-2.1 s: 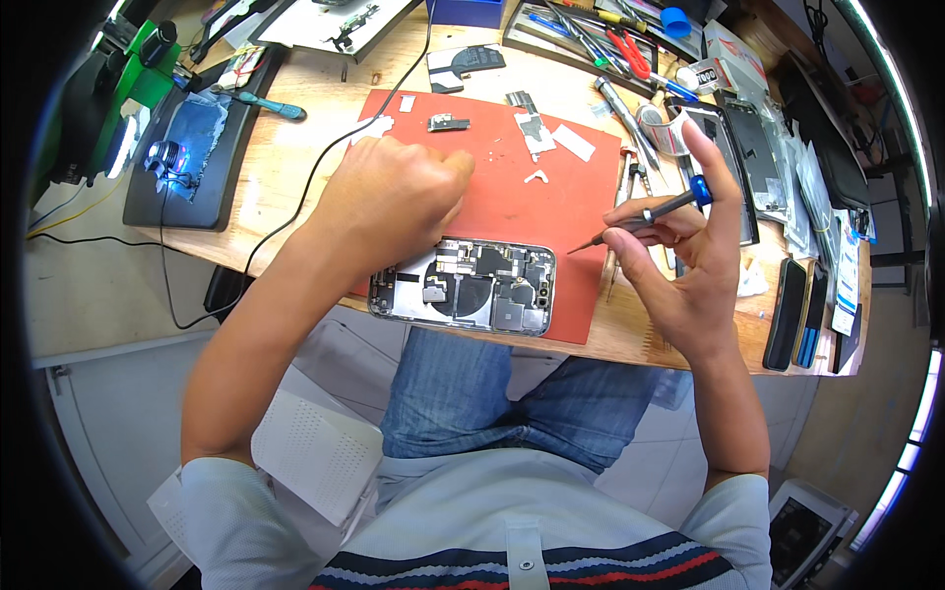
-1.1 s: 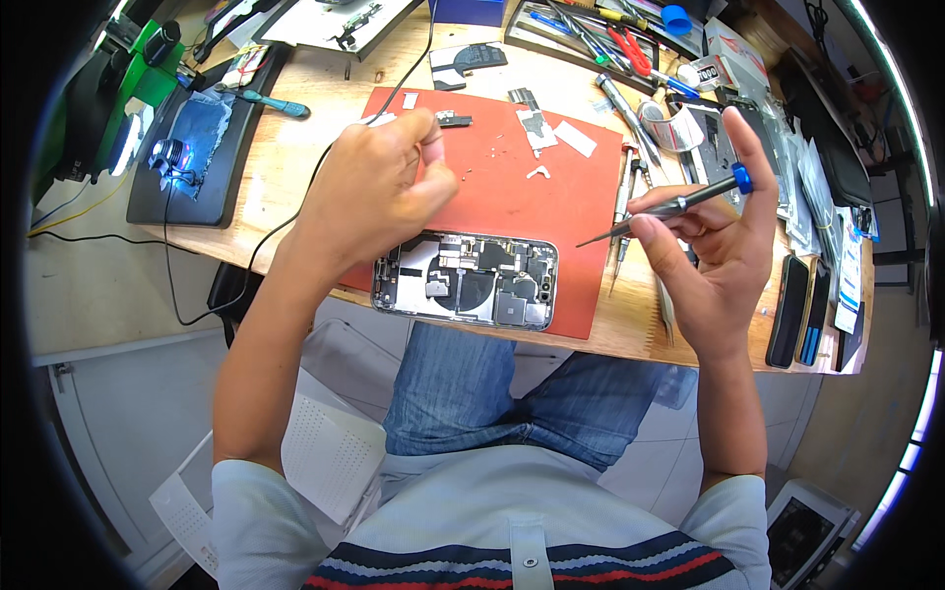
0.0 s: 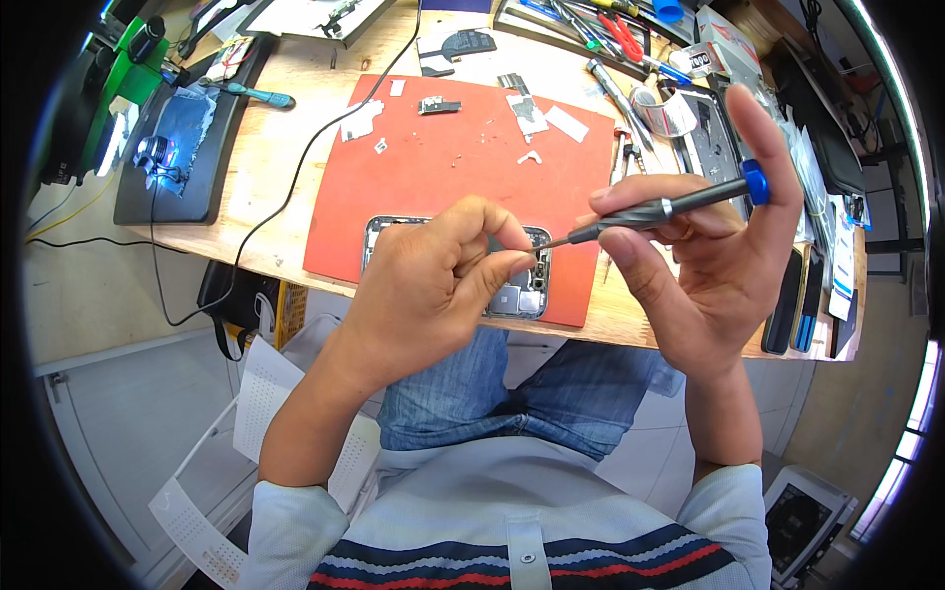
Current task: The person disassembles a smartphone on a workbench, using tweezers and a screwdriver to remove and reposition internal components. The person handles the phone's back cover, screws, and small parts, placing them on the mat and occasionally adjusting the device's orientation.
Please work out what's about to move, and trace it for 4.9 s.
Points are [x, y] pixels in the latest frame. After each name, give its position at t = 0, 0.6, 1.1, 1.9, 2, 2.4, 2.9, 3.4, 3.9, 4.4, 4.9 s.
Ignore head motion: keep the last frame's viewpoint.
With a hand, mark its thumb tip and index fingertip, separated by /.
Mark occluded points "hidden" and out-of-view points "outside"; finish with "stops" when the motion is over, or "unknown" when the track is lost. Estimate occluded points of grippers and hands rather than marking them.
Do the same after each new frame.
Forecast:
screwdriver with blue cap: [661, 209] [620, 194] [606, 192] hidden hidden hidden hidden [542, 206] [629, 179] [674, 194] [654, 237]
left hand: [520, 259]/[508, 247] [462, 277]/[505, 236] [451, 294]/[502, 246] [435, 302]/[483, 256] [427, 287]/[478, 244] [455, 251]/[443, 210] [492, 257]/[469, 215] [463, 297]/[497, 252] [444, 182]/[443, 171] [453, 169]/[431, 167] [410, 263]/[406, 275]
right hand: [607, 231]/[739, 89] [572, 223]/[649, 88] [567, 220]/[621, 94] [513, 240]/[489, 131] [491, 223]/[468, 124] [454, 189]/[430, 121] [459, 196]/[432, 119] [541, 231]/[490, 152] [590, 205]/[648, 91] [636, 206]/[737, 101] [631, 263]/[703, 161]

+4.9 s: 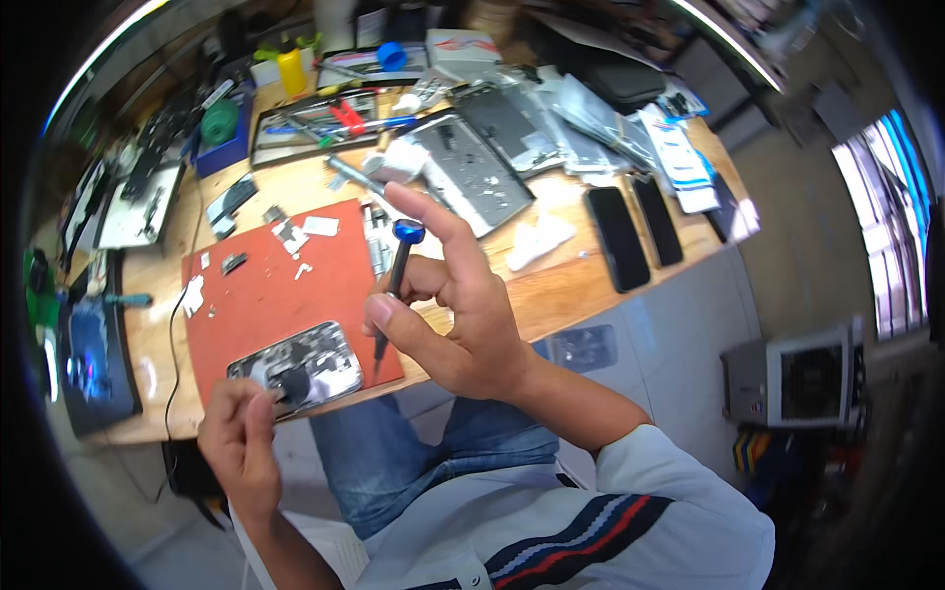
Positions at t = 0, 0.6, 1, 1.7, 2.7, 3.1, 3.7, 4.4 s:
screwdriver with blue cap: [394, 285] [663, 265] [638, 224] [685, 265] [635, 213] [639, 217] [667, 214] [409, 375]
left hand: [257, 388]/[262, 397] [334, 427]/[324, 427] [323, 439]/[316, 441] [373, 453]/[360, 450] [436, 462]/[421, 457] [434, 464]/[422, 460] [447, 469]/[438, 459] [384, 447]/[370, 438]
right hand: [389, 314]/[408, 197] [659, 255]/[659, 228] [594, 242]/[634, 203] [670, 231]/[653, 234] [593, 242]/[631, 196] [595, 246]/[634, 193] [638, 213]/[652, 199] [396, 411]/[395, 254]

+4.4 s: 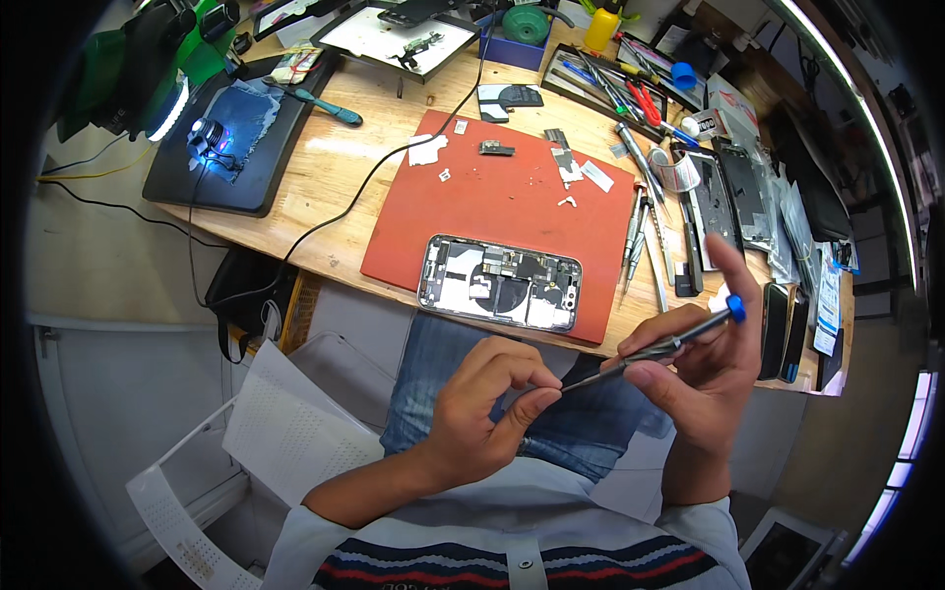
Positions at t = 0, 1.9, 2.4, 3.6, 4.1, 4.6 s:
screwdriver with blue cap: [661, 347] [540, 208] [548, 209] [532, 207] [539, 205] [530, 215]
left hand: [558, 397]/[549, 382] [440, 251]/[454, 235] [503, 192]/[499, 194] [465, 251]/[469, 236] [481, 253]/[473, 242] [486, 254]/[489, 243]
right hand: [627, 371]/[703, 250] [537, 240]/[504, 140] [545, 235]/[530, 147] [517, 228]/[497, 149] [523, 232]/[511, 150] [532, 244]/[495, 163]

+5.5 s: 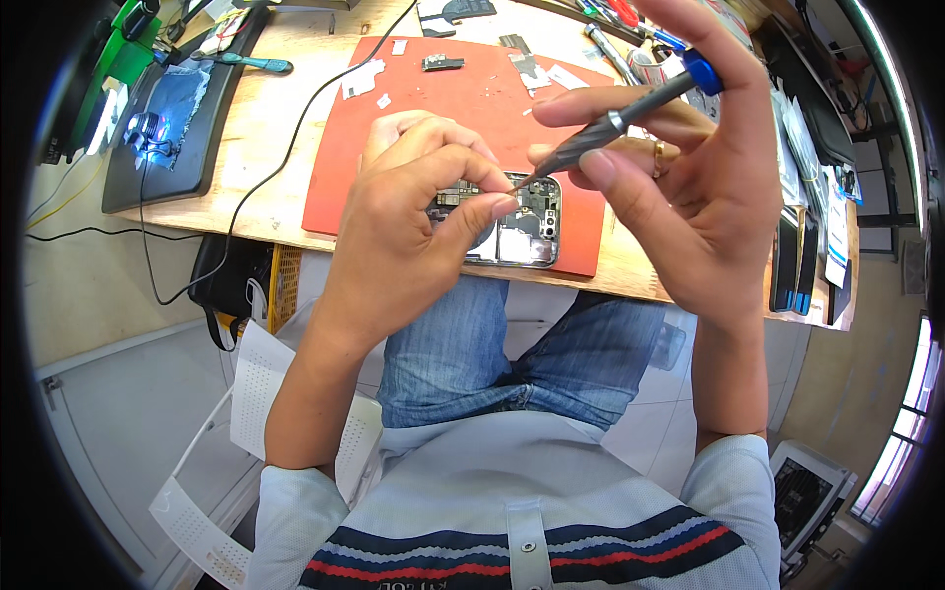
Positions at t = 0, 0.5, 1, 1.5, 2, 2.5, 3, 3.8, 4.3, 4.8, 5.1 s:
screwdriver with blue cap: [617, 121] [604, 159] [581, 157] [568, 154] [565, 161] [555, 164] [553, 160] [556, 166] [600, 157] [744, 236] [743, 246]
left hand: [505, 209]/[494, 192] [466, 213]/[501, 184] [415, 196]/[450, 176] [412, 215]/[446, 192] [507, 280]/[501, 233] [502, 282]/[503, 234] [499, 282]/[504, 233] [493, 277]/[503, 233] [485, 275]/[495, 230] [420, 257]/[411, 210] [414, 251]/[409, 225]
right hand: [565, 183]/[589, 45] [560, 200]/[590, 65] [550, 190]/[554, 74] [545, 193]/[527, 80] [551, 188]/[494, 97] [543, 206]/[486, 108] [548, 201]/[499, 100] [553, 192]/[521, 104] [581, 175]/[616, 46] [745, 230]/[800, 200] [748, 239]/[794, 217]

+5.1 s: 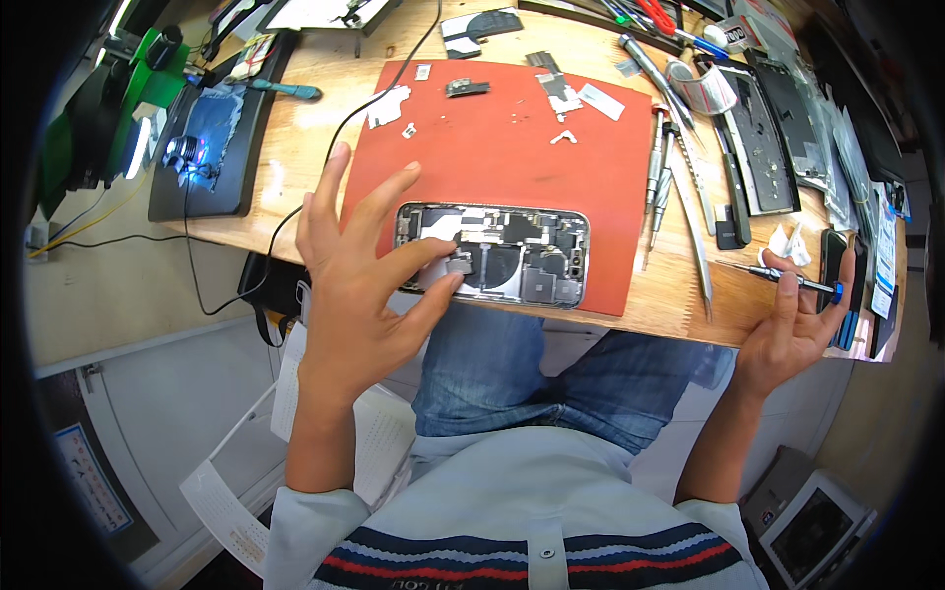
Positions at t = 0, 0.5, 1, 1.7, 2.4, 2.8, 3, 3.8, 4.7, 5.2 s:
screwdriver with blue cap: [787, 279] [788, 286] [788, 284] [787, 283] [786, 285] [787, 285] [785, 284] [784, 286] [711, 190] [714, 182]
silver screwdriver with black cap: [661, 192] [661, 192] [661, 192] [661, 192] [661, 192] [661, 192] [661, 192] [661, 192] [661, 192] [678, 162]
small metal shield plate: [459, 265] [463, 260] [462, 264] [564, 233] [569, 235] stops
left hand: [444, 279]/[439, 254] [443, 290]/[443, 252] [432, 288]/[435, 253] [526, 249]/[537, 221] [540, 251]/[552, 225] [484, 264]/[545, 221] [482, 278]/[543, 230] [515, 293]/[544, 242] [523, 285]/[526, 266] [535, 295]/[536, 239]
right hand: [792, 273]/[841, 249] [794, 285]/[840, 260] [794, 285]/[839, 259] [794, 282]/[842, 257] [795, 282]/[841, 257] [794, 283]/[840, 257] [795, 283]/[839, 253] [791, 281]/[839, 255] [715, 202]/[732, 167] [685, 177]/[702, 185]

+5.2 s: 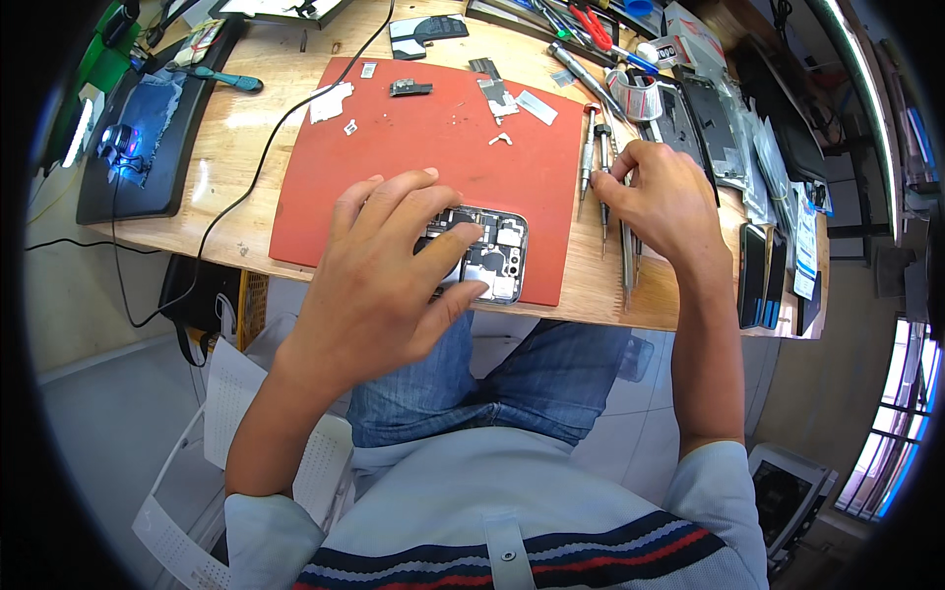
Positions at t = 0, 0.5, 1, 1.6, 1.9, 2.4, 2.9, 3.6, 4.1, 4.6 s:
silver screwdriver with black cap: [605, 165] [637, 204] [627, 201] [628, 203] [633, 198] [642, 189] [639, 177] [662, 180] [670, 207] [660, 214]
left hand: [472, 292]/[472, 237] [497, 321]/[486, 254] [479, 290]/[480, 244] [474, 251]/[493, 229] [478, 261]/[484, 248] [478, 184]/[474, 182] [475, 174]/[474, 166] [464, 175]/[434, 179] [478, 239]/[467, 221] [483, 245]/[472, 229]
right hand: [610, 179]/[626, 187] [634, 200]/[681, 141] [599, 208]/[654, 143] [601, 206]/[655, 143] unknown

